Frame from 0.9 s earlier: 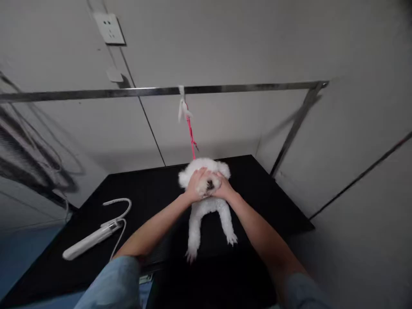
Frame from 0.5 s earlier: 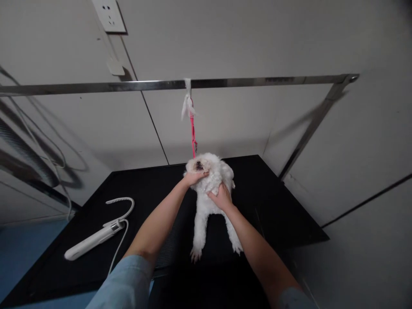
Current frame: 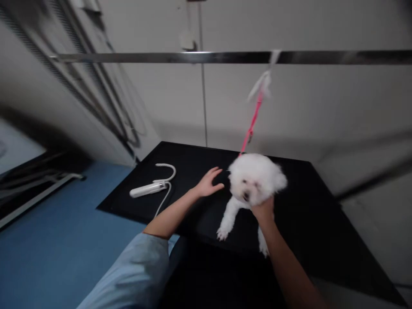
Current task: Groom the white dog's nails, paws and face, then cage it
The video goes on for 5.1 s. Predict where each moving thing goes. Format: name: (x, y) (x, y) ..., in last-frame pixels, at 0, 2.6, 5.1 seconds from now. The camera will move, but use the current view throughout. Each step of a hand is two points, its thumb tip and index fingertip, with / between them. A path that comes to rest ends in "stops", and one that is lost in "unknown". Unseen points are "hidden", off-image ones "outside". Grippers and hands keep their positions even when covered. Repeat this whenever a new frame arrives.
white dog: (255, 185) (214, 187) (214, 187)
white hair dryer with hook: (149, 188) (173, 228) hidden
red slicker brush: hidden (131, 196) (172, 193)
left hand: (220, 186)/(219, 170) (138, 208)/(143, 206) (165, 201)/(161, 196)
right hand: (249, 194)/(250, 186) (178, 246)/(184, 230) (197, 260)/(195, 257)

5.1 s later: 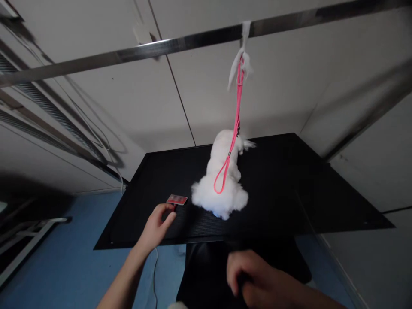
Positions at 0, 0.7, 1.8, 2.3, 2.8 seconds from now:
white dog: (221, 179) (225, 175) (253, 247) (236, 192) (236, 152)
red slicker brush: (176, 202) (261, 224) (258, 200) (238, 173) (238, 173)
left hand: (171, 212)/(166, 208) (207, 199)/(212, 200) (204, 213)/(209, 202) (219, 186)/(214, 175) (219, 146)/(220, 157)
right hand: (224, 259)/(221, 257) (248, 233)/(247, 238) (231, 208)/(227, 195) (223, 180)/(225, 186) (229, 180)/(229, 176)

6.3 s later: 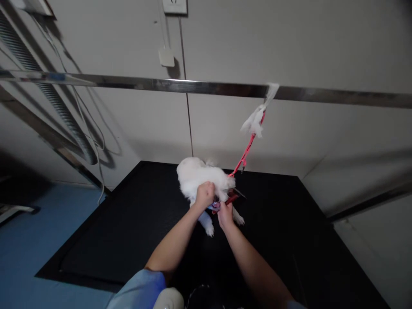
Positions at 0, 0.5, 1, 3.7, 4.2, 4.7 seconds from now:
white dog: (202, 180) (204, 191) (189, 248) hidden (206, 187) (209, 188)
red slicker brush: (233, 196) (228, 201) hidden (195, 248) (202, 227) (208, 207)
left hand: (210, 178)/(209, 189) (204, 228)/(196, 208) (181, 261)/(185, 242) unknown
right hand: (218, 199)/(218, 196) (212, 209)/(214, 201) unknown

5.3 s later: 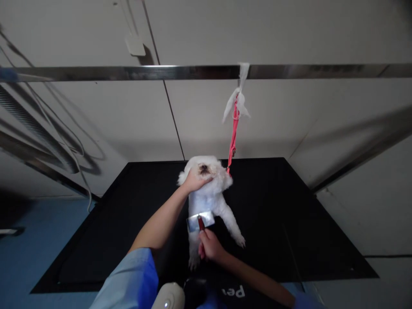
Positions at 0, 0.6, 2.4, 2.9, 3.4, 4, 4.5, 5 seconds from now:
white dog: (207, 191) (206, 188) (203, 185) (203, 190) (204, 176) (200, 183) (203, 185) (203, 184)
red slicker brush: (201, 222) (200, 218) (208, 201) (202, 223) (193, 198) (214, 208) (208, 227) (195, 236)
left hand: (214, 176)/(212, 170) (217, 172)/(218, 168) (208, 174)/(208, 168) (199, 174)/(196, 168) (193, 179)/(191, 173) (183, 175)/(181, 172) stops
right hand: (199, 219)/(199, 229) (194, 215)/(195, 223) (203, 216)/(203, 223) (195, 222)/(198, 230) (193, 214)/(195, 220) (212, 218)/(213, 223) (208, 232)/(207, 235) (195, 245)/(194, 251)

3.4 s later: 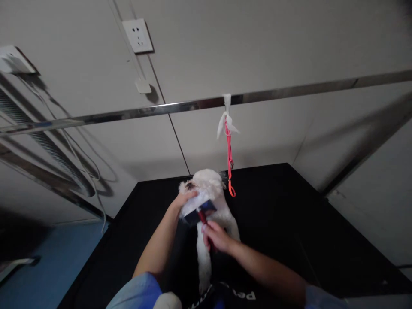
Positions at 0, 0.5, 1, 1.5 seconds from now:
white dog: (209, 191) (206, 198) stops
red slicker brush: (200, 214) (222, 224) (218, 245) (206, 255)
left hand: (199, 194)/(197, 189) (189, 192)/(187, 189) stops
right hand: (201, 230)/(203, 237) (221, 235)/(222, 240) (218, 250)/(218, 253) (206, 265)/(205, 272)

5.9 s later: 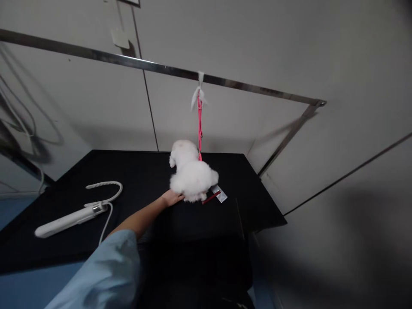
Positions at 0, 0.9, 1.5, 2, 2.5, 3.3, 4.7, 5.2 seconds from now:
white dog: (191, 173) (201, 179) (210, 193) (215, 191) (210, 191) (207, 191) (206, 187) (205, 187)
red slicker brush: (216, 195) (216, 195) (216, 195) (207, 235) (253, 200) stops
pink and purple nail clippers: hidden hidden hidden hidden (238, 221) (215, 236) (232, 241) (233, 241)
left hand: (176, 198)/(182, 195) (195, 224)/(195, 218) (211, 277)/(205, 250) (217, 236)/(216, 232) (217, 229)/(218, 230) (206, 223)/(206, 226) (224, 233)/(222, 235) (225, 232)/(225, 233)

